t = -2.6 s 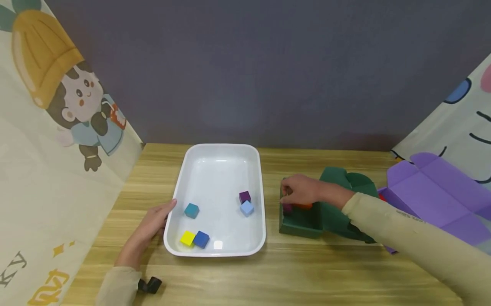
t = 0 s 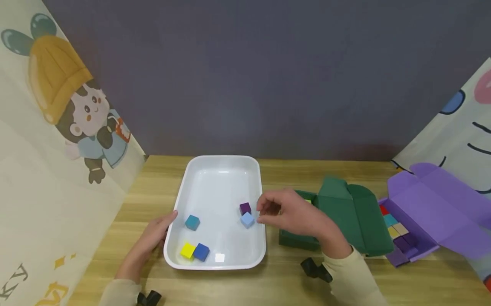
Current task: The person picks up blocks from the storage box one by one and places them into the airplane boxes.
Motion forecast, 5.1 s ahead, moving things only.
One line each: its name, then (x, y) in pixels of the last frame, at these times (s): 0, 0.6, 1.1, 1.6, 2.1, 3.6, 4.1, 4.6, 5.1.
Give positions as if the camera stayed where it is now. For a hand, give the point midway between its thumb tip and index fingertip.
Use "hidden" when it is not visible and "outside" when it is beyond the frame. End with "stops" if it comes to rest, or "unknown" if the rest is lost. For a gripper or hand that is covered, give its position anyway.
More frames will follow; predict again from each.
dark purple block: (245, 208) hidden hidden hidden hidden (265, 203) (290, 205) (299, 213) (299, 213)
right hand: (261, 220) (226, 211) (230, 215) (240, 209) (240, 210) (264, 208) (290, 213) (301, 221) (305, 215)

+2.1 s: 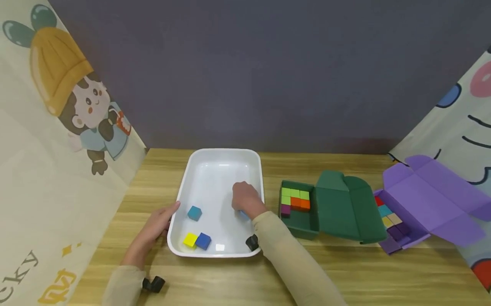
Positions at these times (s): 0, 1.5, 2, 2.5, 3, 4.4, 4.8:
dark purple block: hidden (263, 194) (287, 196) (296, 205) (296, 205) (293, 210) (293, 210)
right hand: (240, 202) (263, 199) (287, 204) (299, 212) (302, 206) (296, 212) (295, 214)

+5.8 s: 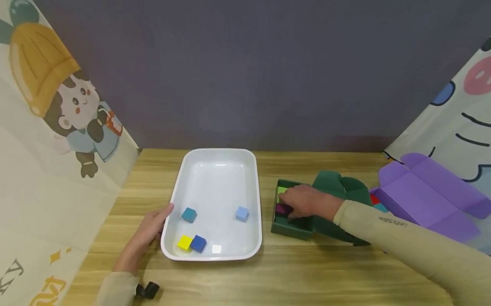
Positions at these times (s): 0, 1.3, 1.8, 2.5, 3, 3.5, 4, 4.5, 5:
light blue block: (242, 213) (242, 213) (242, 213) hidden hidden hidden (236, 213) (253, 209) (276, 211)
right hand: (291, 215) (278, 231) (249, 222) (235, 218) (242, 214) (241, 215) (241, 214) (255, 212) (279, 214)

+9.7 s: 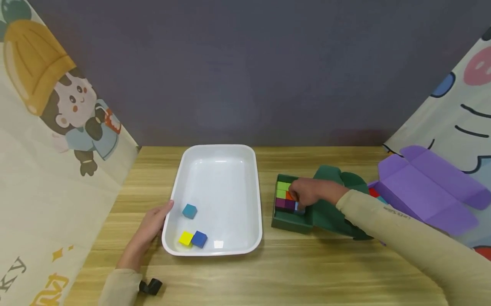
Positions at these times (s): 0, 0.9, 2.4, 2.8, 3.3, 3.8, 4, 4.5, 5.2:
teal block: (189, 211) (189, 211) (189, 211) (186, 212) (189, 212) (198, 201) (212, 196) (263, 193) (293, 204)
right hand: (302, 207) (295, 204) (194, 209) (185, 216) (190, 216) (199, 206) (212, 201) (262, 198) (292, 208)

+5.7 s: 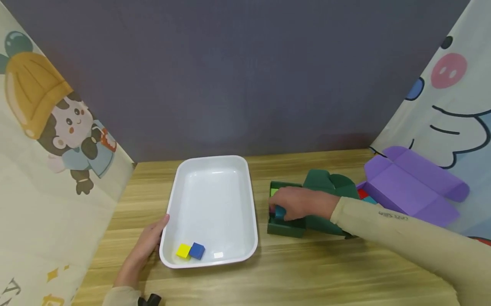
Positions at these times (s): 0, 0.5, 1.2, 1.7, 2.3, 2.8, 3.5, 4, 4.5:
teal block: (280, 212) (278, 216) (274, 217) stops
right hand: (281, 218) (278, 220) (280, 221) (283, 224) (281, 220) (275, 217) (239, 239) (203, 252) (197, 255)

